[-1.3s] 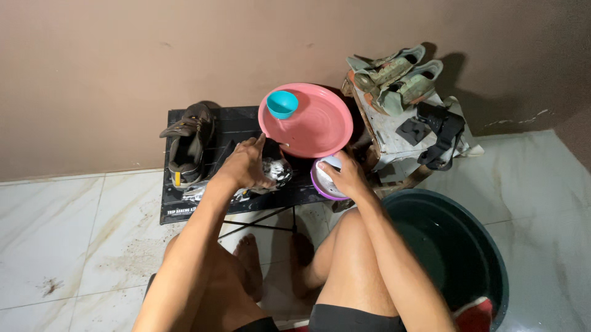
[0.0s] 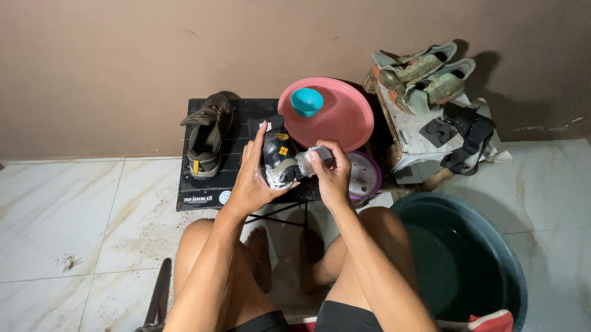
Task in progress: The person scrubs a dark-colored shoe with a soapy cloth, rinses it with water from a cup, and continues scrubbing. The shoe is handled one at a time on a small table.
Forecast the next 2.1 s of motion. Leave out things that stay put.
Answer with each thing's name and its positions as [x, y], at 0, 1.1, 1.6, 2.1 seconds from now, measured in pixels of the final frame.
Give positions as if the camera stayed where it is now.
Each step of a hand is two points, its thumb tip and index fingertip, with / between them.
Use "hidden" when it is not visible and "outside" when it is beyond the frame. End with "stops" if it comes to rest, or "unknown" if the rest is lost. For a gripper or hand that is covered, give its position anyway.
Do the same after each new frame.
dark soapy shoe: [280, 157] [297, 155] [287, 162] [280, 160]
small white scrub brush: [317, 159] [335, 149] [339, 151] [324, 158]
left hand: [299, 187]/[264, 119] [319, 159]/[298, 119] [313, 134]/[302, 146] [303, 135]/[291, 150]
right hand: [312, 152]/[316, 149] [320, 145]/[329, 138] [325, 152]/[338, 146] [309, 160]/[324, 149]

